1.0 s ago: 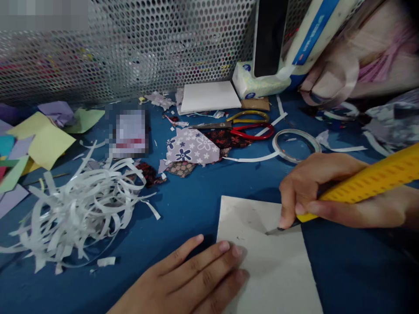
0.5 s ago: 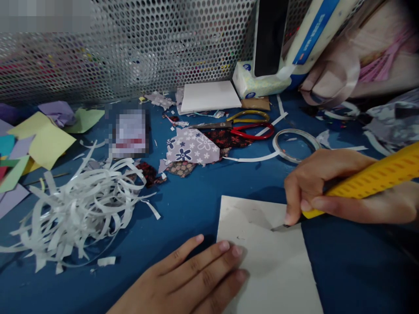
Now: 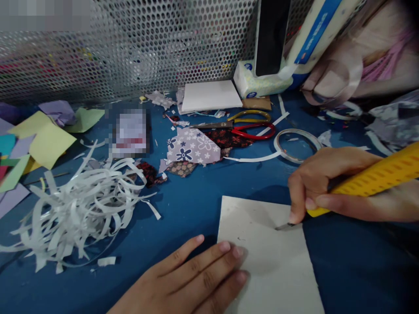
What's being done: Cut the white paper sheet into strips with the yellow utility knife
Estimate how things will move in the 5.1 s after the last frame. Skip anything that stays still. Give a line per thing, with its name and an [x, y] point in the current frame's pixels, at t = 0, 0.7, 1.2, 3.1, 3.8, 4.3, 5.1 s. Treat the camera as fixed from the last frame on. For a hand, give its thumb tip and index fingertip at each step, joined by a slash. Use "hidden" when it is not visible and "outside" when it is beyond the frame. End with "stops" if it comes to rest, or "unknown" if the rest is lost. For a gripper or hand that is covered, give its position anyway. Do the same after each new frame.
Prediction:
yellow utility knife: [365, 183] [384, 179] [371, 182] [348, 229] [348, 229] [339, 210] hidden
left hand: [218, 307]/[247, 279] outside/[247, 280] outside/[250, 283] outside/[249, 288] outside/[251, 291] unknown
right hand: [305, 207]/[328, 212] [318, 213]/[326, 214] [319, 159]/[313, 194] unknown

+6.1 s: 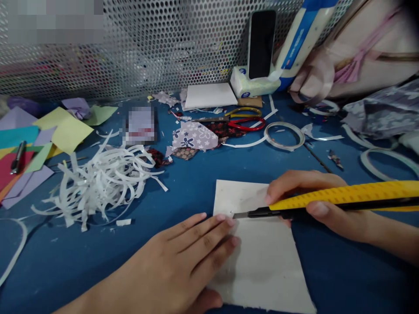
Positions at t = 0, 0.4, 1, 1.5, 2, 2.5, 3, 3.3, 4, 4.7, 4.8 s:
yellow utility knife: [331, 199] [325, 199] [325, 199] [319, 203] [319, 204] [323, 204] [330, 198] [336, 202] [328, 204] [346, 154] [346, 150]
left hand: [224, 290]/[236, 242] [228, 296]/[236, 242] [227, 294]/[237, 242] [228, 294]/[236, 243] [228, 294]/[236, 241] [227, 293]/[236, 241] [227, 296]/[236, 243] [229, 295]/[238, 243] [226, 293]/[236, 243] [222, 283]/[245, 249] [221, 285]/[248, 253]
right hand: [304, 208]/[268, 207] [300, 209]/[266, 209] [300, 209]/[266, 208] [290, 219]/[255, 210] [288, 213]/[254, 207] [290, 216]/[254, 207] [296, 208]/[260, 206] [316, 217]/[270, 217] [300, 222]/[268, 223] [340, 143]/[293, 170] [349, 134]/[298, 162]

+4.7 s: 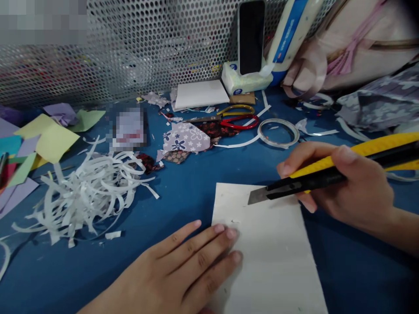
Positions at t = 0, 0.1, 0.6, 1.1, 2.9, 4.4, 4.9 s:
yellow utility knife: [340, 166] [340, 163] [341, 137] [339, 137] hidden [333, 244] [332, 230]
white paper sheet: [261, 253] [261, 253] [300, 263] [271, 248] [252, 255] stops
left hand: [217, 297]/[241, 258] [216, 298]/[243, 263] [213, 309]/[253, 288] [215, 298]/[242, 259] [221, 305]/[233, 252] [223, 310]/[234, 256] [221, 301]/[236, 257]
right hand: [334, 145]/[286, 174] [343, 136]/[291, 165] [335, 108]/[303, 132] [328, 109]/[297, 135] unknown

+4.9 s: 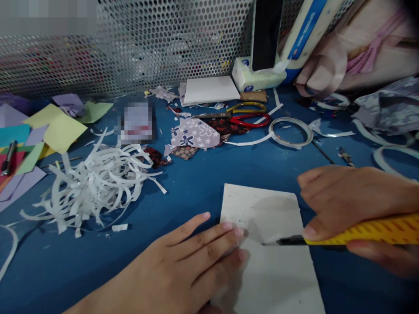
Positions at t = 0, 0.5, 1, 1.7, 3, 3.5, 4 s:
yellow utility knife: [363, 234] [376, 216] outside [348, 191] [351, 183] [327, 175] [321, 174]
white paper sheet: [266, 255] [266, 255] [266, 255] [277, 277] [269, 259] [256, 249] [296, 311]
left hand: [231, 300]/[246, 256] [233, 308]/[247, 254] [227, 306]/[245, 257] outside/[244, 268] outside/[241, 273] unknown
right hand: [347, 255]/[314, 247] [360, 229]/[321, 229] outside/[354, 167] [288, 196]/[261, 171] [288, 174]/[272, 151] [279, 170]/[260, 154] [275, 172]/[258, 157]

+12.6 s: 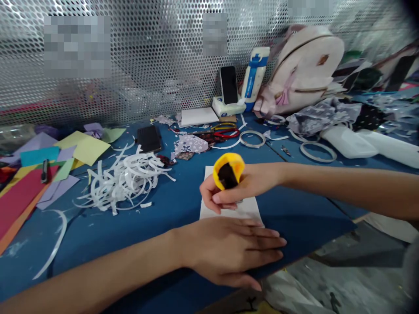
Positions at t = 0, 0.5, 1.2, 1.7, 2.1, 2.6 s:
yellow utility knife: [228, 176] [190, 204] [220, 155] stops
right hand: [212, 208]/[222, 216] [177, 240]/[183, 228] [193, 148]/[201, 161] [195, 130]/[207, 147] [197, 129]/[205, 140] [203, 129]/[208, 136]

